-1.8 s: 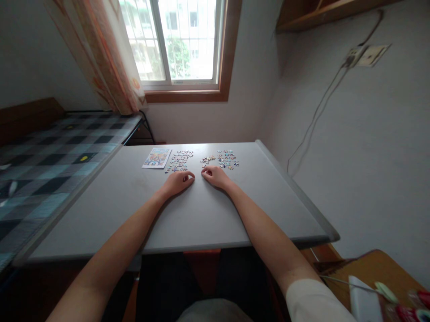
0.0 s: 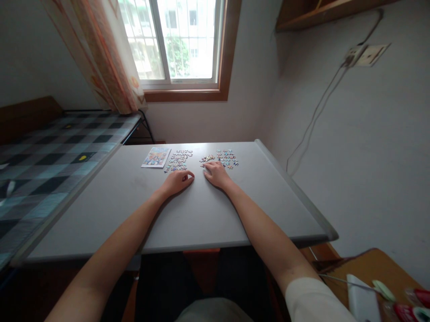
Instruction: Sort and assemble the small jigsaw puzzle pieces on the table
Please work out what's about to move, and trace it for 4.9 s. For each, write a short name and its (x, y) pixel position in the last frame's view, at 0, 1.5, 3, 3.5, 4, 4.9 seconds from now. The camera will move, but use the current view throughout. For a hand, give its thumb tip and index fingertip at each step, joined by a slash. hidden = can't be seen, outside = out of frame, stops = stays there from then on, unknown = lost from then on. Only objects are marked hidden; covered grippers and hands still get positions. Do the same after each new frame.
small dark-patterned jigsaw piece: (202, 165) (202, 173) (197, 180) stops
right hand: (204, 173)/(201, 166) (203, 173)/(204, 173) (198, 178)/(196, 178) stops

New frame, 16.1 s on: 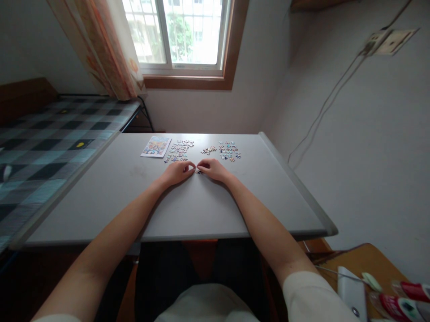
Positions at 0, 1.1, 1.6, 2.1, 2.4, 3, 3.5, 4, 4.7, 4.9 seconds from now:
right hand: (199, 168)/(197, 169) (199, 168)/(197, 170) (199, 168)/(197, 169) (199, 168)/(197, 169) (198, 168)/(197, 169) (199, 168)/(197, 169) (199, 168)/(197, 170) (202, 164)/(199, 163) (241, 148)/(236, 145) (251, 145)/(246, 139)

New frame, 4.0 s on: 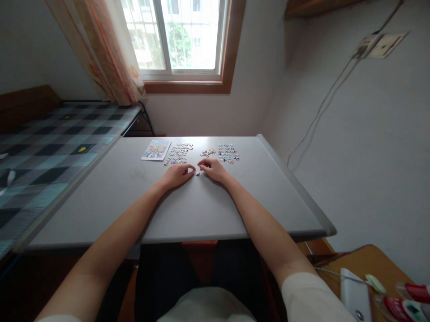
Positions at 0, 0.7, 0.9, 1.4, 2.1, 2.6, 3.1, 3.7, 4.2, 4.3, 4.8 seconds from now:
small yellowish jigsaw piece: hidden hidden hidden (210, 155) (208, 155) (201, 163) (197, 166) (195, 165) (194, 168) (194, 168) (238, 155)
right hand: (201, 166)/(198, 166) (239, 151)/(235, 148) (249, 147)/(244, 142) (211, 155)/(209, 150) (210, 151)/(207, 150) (201, 160)/(203, 160) (197, 166)/(198, 165) (198, 165)/(195, 164) (196, 168)/(195, 167) (196, 167)/(195, 166) (237, 154)/(238, 154)

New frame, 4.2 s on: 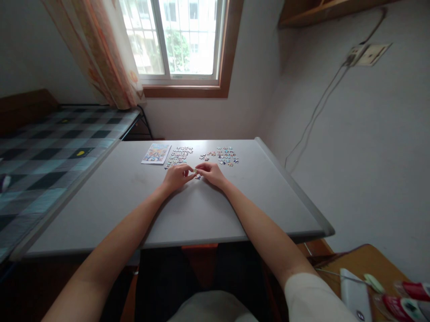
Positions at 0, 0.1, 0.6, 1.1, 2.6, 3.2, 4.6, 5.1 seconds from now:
small dark-patterned jigsaw piece: (198, 177) (198, 177) (198, 177) (198, 177) (196, 173) (193, 160) (192, 157) (191, 155)
small yellowish jigsaw piece: (195, 171) (195, 171) (237, 157) (236, 164) stops
left hand: (195, 174)/(192, 173) (196, 175)/(193, 174) (195, 175)/(194, 178) (195, 176)/(195, 178) (193, 173)/(194, 174) (196, 179)/(192, 184) stops
right hand: (196, 171)/(195, 170) (197, 171)/(195, 169) (237, 157)/(237, 156) (237, 164)/(237, 162) (199, 175)/(196, 176) (194, 164)/(192, 163) (194, 162)/(191, 160) (194, 162)/(190, 159)

